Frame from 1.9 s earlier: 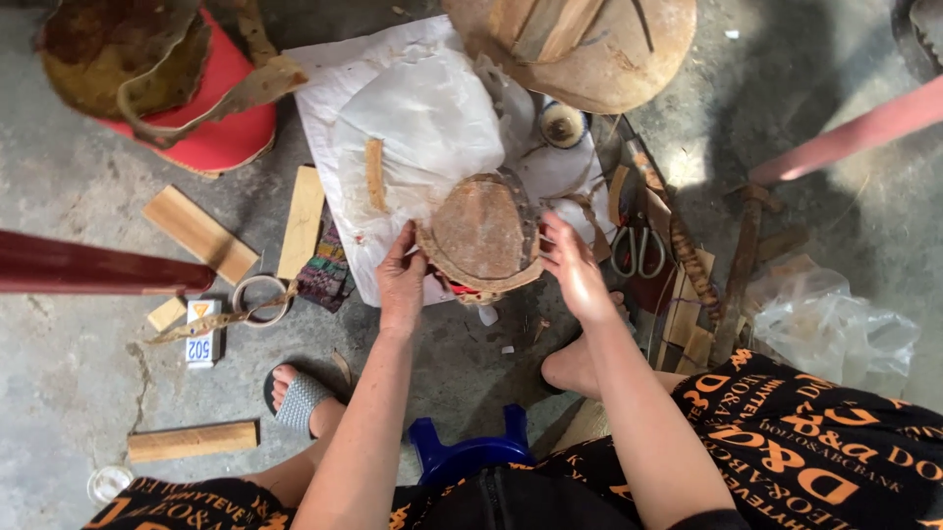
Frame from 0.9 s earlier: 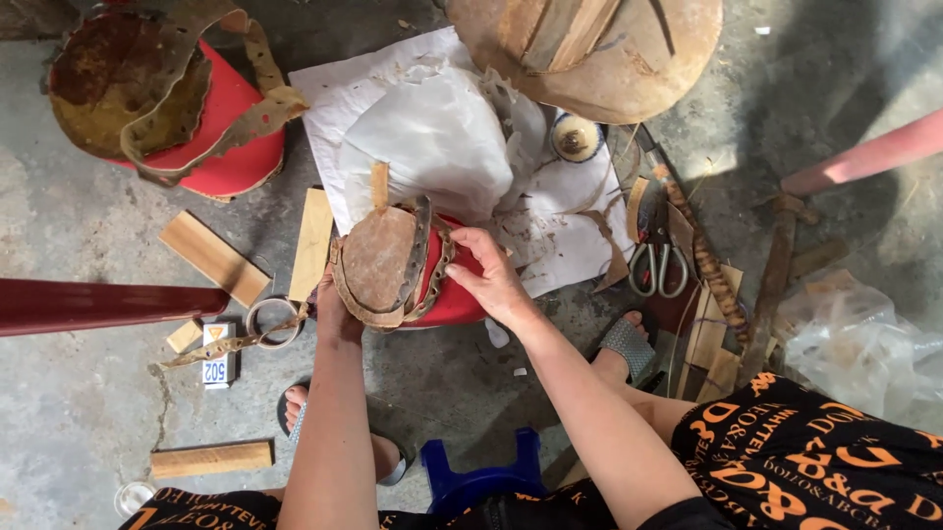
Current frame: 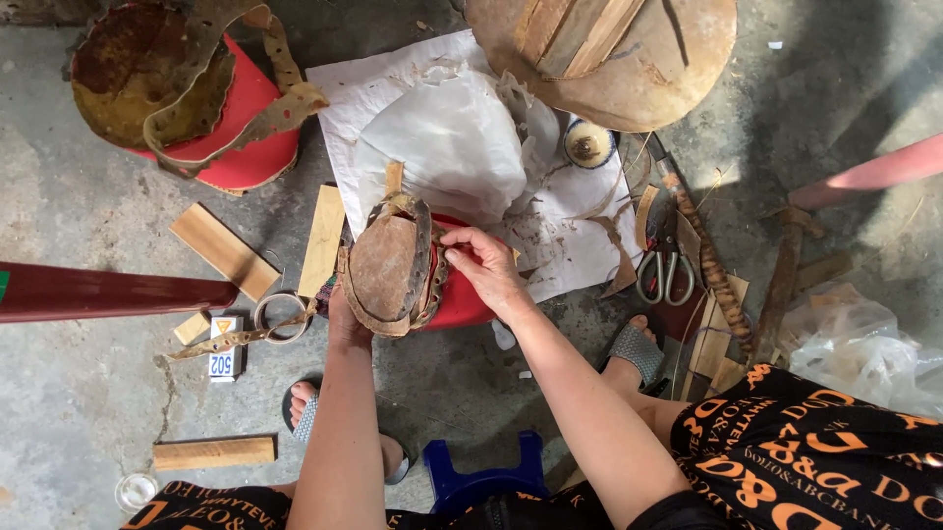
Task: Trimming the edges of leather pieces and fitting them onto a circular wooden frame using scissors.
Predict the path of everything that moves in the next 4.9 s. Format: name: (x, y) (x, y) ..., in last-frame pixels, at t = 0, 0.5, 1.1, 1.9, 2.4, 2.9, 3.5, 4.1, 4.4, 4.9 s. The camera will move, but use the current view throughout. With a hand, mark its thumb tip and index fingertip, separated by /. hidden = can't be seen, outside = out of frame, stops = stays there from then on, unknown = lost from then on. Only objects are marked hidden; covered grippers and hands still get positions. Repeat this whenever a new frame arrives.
small red drum with hide top: (410, 268) (416, 269) (443, 285) (467, 284) (471, 284) (469, 285) (471, 288) stops
narrow leather trimming strip: (438, 277) (457, 279) (464, 228) (474, 222) (474, 224) (467, 232) (466, 234) (467, 235) (472, 231) (538, 233)
left hand: (354, 264)/(361, 248) (363, 266)/(371, 253) (385, 261)/(385, 255) (404, 235)/(400, 206) (416, 234)/(414, 206) (413, 237)/(414, 231) (411, 243)/(408, 229) (415, 235)/(417, 241) (411, 236)/(416, 241) (416, 250)/(409, 230)
right hand: (445, 253)/(441, 239) (468, 247)/(458, 232) (513, 268)/(495, 244) (531, 273)/(515, 254) (532, 273)/(516, 252) (532, 273)/(517, 253) (534, 274)/(516, 253) (534, 275)/(516, 253) (537, 268)/(521, 251) (551, 256)/(544, 247)

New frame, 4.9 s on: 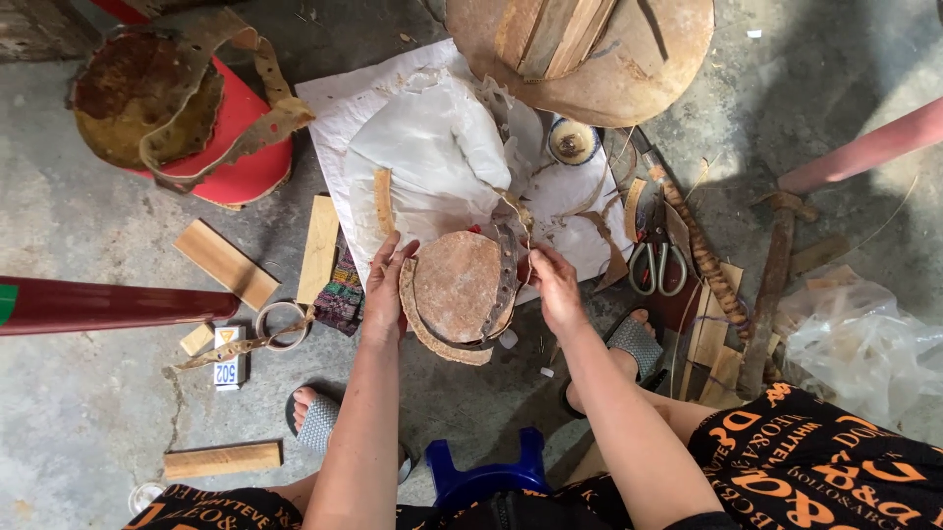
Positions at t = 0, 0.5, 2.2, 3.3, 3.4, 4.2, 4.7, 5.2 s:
small red drum with hide top: (460, 286) (457, 286) (457, 286) (424, 308) stops
narrow leather trimming strip: (525, 233) (498, 354) (120, 527) stops
wide perforated leather loop: (250, 135) (250, 135) (250, 135) outside (406, 15) (623, 147) (638, 151) (642, 108)
left hand: (402, 253)/(395, 234) (401, 341)/(372, 326) (437, 379)/(441, 374) (353, 378)/(394, 326) (356, 375)/(391, 317) (379, 331)/(415, 286) (381, 346)/(421, 282) (380, 324)/(395, 289)
right hand: (534, 253)/(528, 245) (547, 249)/(539, 257) (230, 330)/(220, 301) outside outside (578, 148)/(570, 153) (587, 147)/(577, 152) (566, 130)/(571, 144)

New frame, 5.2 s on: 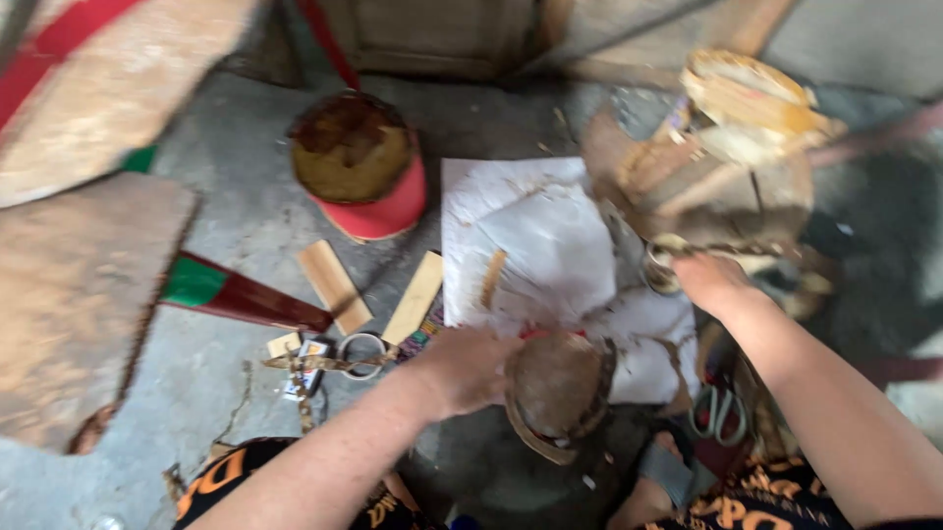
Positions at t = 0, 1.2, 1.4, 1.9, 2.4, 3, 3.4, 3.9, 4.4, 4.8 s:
wide perforated leather loop: (751, 265) (751, 284) (743, 275) (770, 338) (732, 319) (751, 324) (720, 269) (678, 265) (613, 174) (577, 163)
left hand: (513, 389)/(524, 360) (517, 346)/(535, 317) (549, 355)/(571, 330) (637, 315)/(627, 228) (626, 281)/(638, 272) (633, 284)/(614, 306) (578, 219)/(621, 229) (606, 284)/(594, 209) (462, 168)/(444, 99) (481, 186)/(478, 147)
right hand: (680, 263)/(676, 273) (635, 270)/(634, 263) (642, 276)/(635, 265) (779, 282)/(730, 250) (751, 300)/(713, 266) (755, 325)/(757, 223) (723, 321)/(723, 324) (616, 387)/(604, 378) (641, 311)/(628, 300) (620, 282)/(613, 250)

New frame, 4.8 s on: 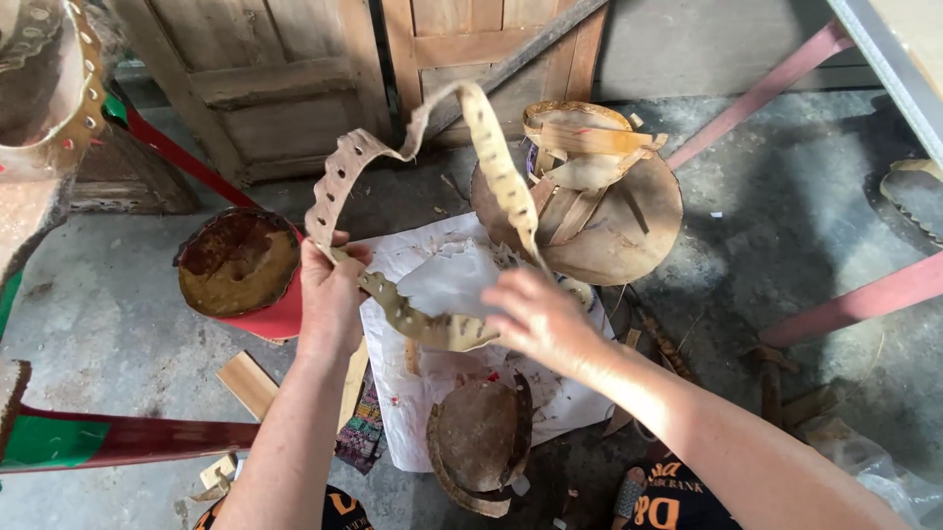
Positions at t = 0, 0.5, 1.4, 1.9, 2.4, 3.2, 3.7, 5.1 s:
wide perforated leather loop: (430, 228) (443, 223) (506, 246) (488, 248) (446, 235) (512, 210) (654, 278) (610, 283)
left hand: (353, 268)/(341, 235) (388, 279)/(382, 259) (318, 278)/(312, 230) (317, 288)/(328, 256) (325, 263)/(323, 248) (392, 314)/(357, 275) (389, 352)/(389, 311) (380, 391)/(380, 343)
right hand: (490, 323)/(477, 296) (545, 216)/(535, 205) (747, 181)/(706, 176) (714, 191)/(695, 170) (548, 242)/(550, 247) (550, 250)/(563, 250) (709, 274)/(714, 246) (615, 158)/(640, 156)

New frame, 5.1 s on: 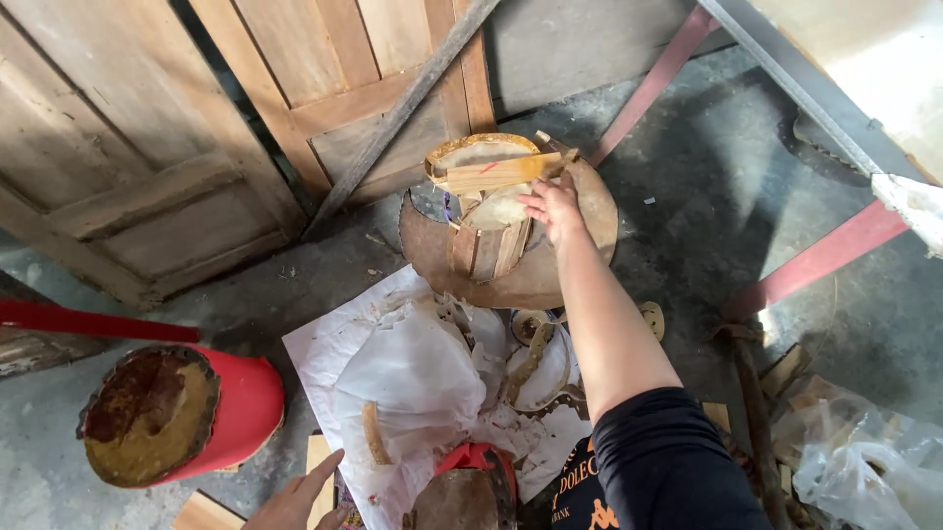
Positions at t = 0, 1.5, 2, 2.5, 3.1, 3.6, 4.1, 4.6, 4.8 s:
bundle of wooden slats: (501, 172) (502, 168) (499, 157) (419, 211) (422, 226) stops
right hand: (533, 179)/(559, 168) (517, 185)/(520, 144) (514, 171)/(513, 146) (444, 216)/(430, 196) (419, 302)/(402, 287) (412, 296)/(392, 296) (399, 366)/(359, 346) (526, 421)/(480, 380) (543, 416)/(506, 356)

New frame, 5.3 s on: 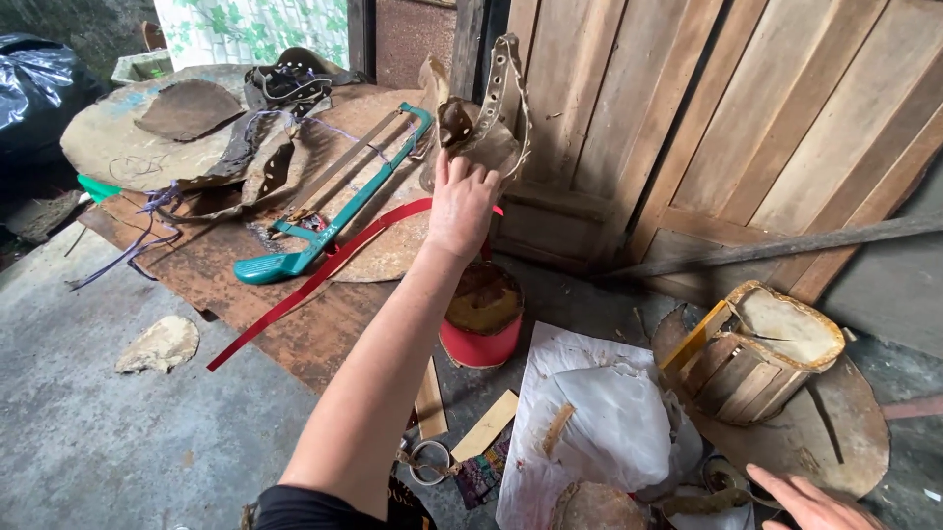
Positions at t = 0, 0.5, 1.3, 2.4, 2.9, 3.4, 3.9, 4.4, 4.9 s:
tangled bunch of perforated leather strips: (477, 130) (422, 117) (502, 144) (513, 170) (666, 210) (798, 338) (481, 267) (270, 220) (270, 220)
teal hacksaw: (339, 202) (339, 202) (339, 202) (343, 209) (311, 204) (330, 208) (319, 222) stops
long red ribbon: (324, 269) (324, 269) (324, 269) (332, 248) (342, 198) (320, 238) (309, 257) stops
left hand: (476, 197)/(488, 186) (371, 157)/(371, 147) (543, 169)/(551, 165) (377, 216)/(371, 200) (343, 202)/(336, 189) (402, 240)/(407, 206) outside/(555, 528) outside/(567, 526) (523, 513)/(534, 511)
right hand: (750, 517)/(743, 464) (757, 518)/(743, 464) (743, 502)/(728, 451) (581, 252)/(594, 251) (720, 240)/(718, 236) outside unknown

